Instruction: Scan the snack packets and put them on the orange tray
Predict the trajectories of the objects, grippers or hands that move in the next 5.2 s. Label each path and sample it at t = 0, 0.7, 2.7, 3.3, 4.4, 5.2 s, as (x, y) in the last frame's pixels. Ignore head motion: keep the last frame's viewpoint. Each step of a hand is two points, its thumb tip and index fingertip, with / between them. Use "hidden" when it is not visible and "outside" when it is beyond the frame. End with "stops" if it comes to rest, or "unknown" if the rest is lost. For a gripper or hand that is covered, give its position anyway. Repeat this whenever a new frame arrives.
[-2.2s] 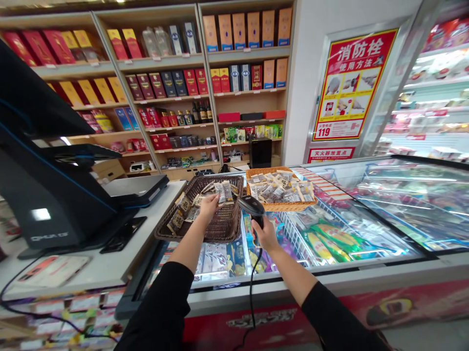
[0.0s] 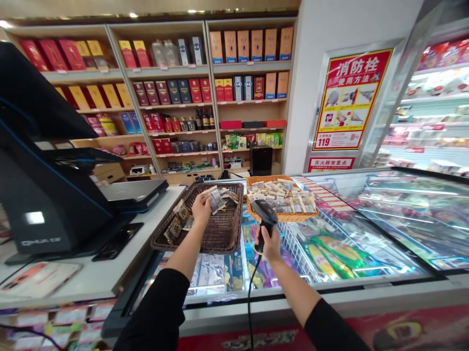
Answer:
black handheld barcode scanner: (265, 215) (244, 225) (255, 220) (240, 225) (292, 206) (292, 205)
small clear snack packet: hidden hidden hidden (209, 203) (267, 189) hidden
right hand: (261, 226)/(261, 231) (244, 236)/(244, 237) (254, 229)/(255, 232) (241, 239)/(240, 233) (289, 212)/(285, 213) (292, 212)/(287, 211)

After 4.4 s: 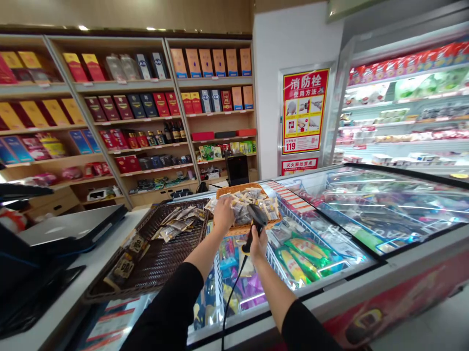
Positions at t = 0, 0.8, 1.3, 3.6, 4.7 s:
black handheld barcode scanner: (256, 218) (257, 217) (258, 217) (231, 229) (228, 234)
left hand: (232, 210)/(235, 202) (247, 216)/(242, 195) (231, 203)/(224, 198) (178, 240)/(184, 225) (189, 228)/(185, 229)
right hand: (253, 226)/(252, 226) (257, 225)/(254, 224) (257, 225)/(254, 223) (231, 233)/(231, 239) (226, 241)/(229, 246)

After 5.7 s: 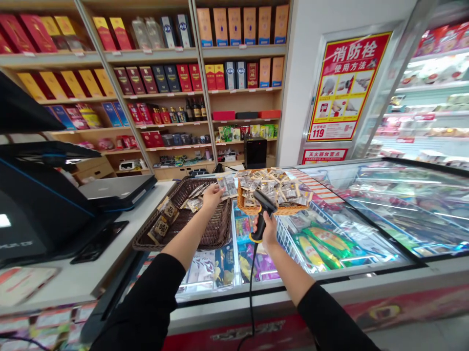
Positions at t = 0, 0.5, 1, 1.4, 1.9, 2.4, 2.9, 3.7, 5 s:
black handheld barcode scanner: (264, 206) (269, 204) (250, 216) (249, 215) (245, 214) (238, 221) (248, 213) (268, 205) (259, 212)
small clear snack packet: hidden hidden hidden (194, 220) (210, 198) (208, 201) (208, 202) hidden hidden
left hand: (229, 188)/(226, 188) (226, 194)/(225, 190) (187, 215)/(182, 217) (195, 226)/(186, 220) (209, 195)/(206, 193) (204, 196)/(203, 195) (204, 198)/(203, 194) (233, 187)/(231, 188) (203, 191)/(208, 197)
right hand: (264, 211)/(261, 213) (270, 209)/(263, 209) (250, 222)/(246, 221) (250, 220)/(246, 222) (244, 227)/(246, 228) (240, 232)/(241, 234) (248, 223)/(249, 227) (267, 211)/(265, 216) (258, 218)/(259, 222)

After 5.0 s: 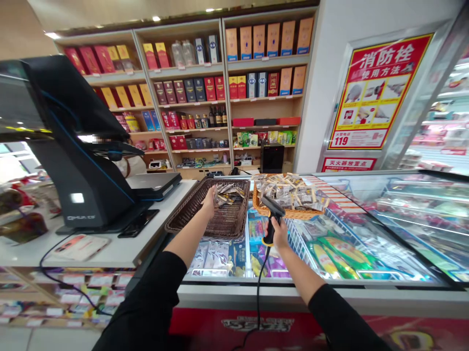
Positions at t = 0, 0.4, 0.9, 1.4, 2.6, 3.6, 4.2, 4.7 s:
black handheld barcode scanner: (273, 211) (268, 209) (256, 212) (271, 208) (262, 211) (263, 210) (298, 206) (286, 205)
small clear snack packet: (217, 196) (232, 191) (233, 193) (238, 191) hidden hidden hidden hidden
small clear snack packet: hidden hidden hidden hidden (228, 205) (238, 194) (269, 179) hidden
left hand: (223, 188)/(226, 194) (233, 191)/(233, 191) (234, 193)/(234, 192) (239, 189)/(239, 187) (230, 208)/(226, 207) (240, 199)/(239, 193) (262, 184)/(272, 179) (236, 188)/(238, 181)
right hand: (272, 216)/(272, 221) (265, 217)/(266, 223) (255, 223)/(256, 225) (271, 213)/(268, 217) (264, 216)/(260, 218) (262, 219)/(260, 222) (296, 210)/(291, 209) (286, 209)/(280, 208)

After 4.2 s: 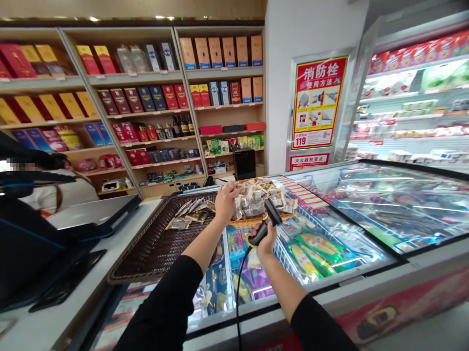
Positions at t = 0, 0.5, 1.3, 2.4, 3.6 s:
black handheld barcode scanner: (270, 215) (260, 217) (232, 221) (233, 220) (224, 226)
small clear snack packet: hidden hidden (206, 208) hidden (196, 215)
left hand: (233, 197)/(243, 190) (205, 206)/(208, 196) (203, 218)/(204, 202) unknown
right hand: (269, 221)/(265, 220) (259, 221)/(254, 220) (234, 225)/(231, 231) (234, 225)/(233, 230) (224, 239)/(226, 244)

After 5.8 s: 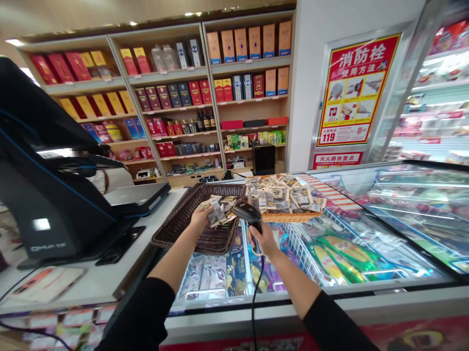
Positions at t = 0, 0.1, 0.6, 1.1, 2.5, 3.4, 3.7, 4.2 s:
black handheld barcode scanner: (249, 215) (240, 221) (238, 226) (275, 207) (245, 218) (249, 217) (288, 207) (280, 206)
small clear snack packet: (215, 212) (210, 210) (211, 211) (229, 191) hidden hidden hidden hidden
small clear snack packet: hidden hidden hidden hidden (212, 209) (209, 206) (251, 182) hidden
left hand: (216, 207)/(213, 205) (211, 204)/(209, 204) (210, 202)/(209, 202) (227, 187)/(229, 186) (217, 214)/(212, 209) (211, 207)/(209, 203) (250, 183)/(250, 183) (223, 198)/(222, 196)
right hand: (249, 226)/(251, 229) (243, 234)/(246, 236) (240, 238)/(244, 241) (273, 211)/(272, 216) (246, 229)/(248, 233) (250, 225)/(252, 229) (288, 210)/(283, 214) (276, 212)/(273, 217)

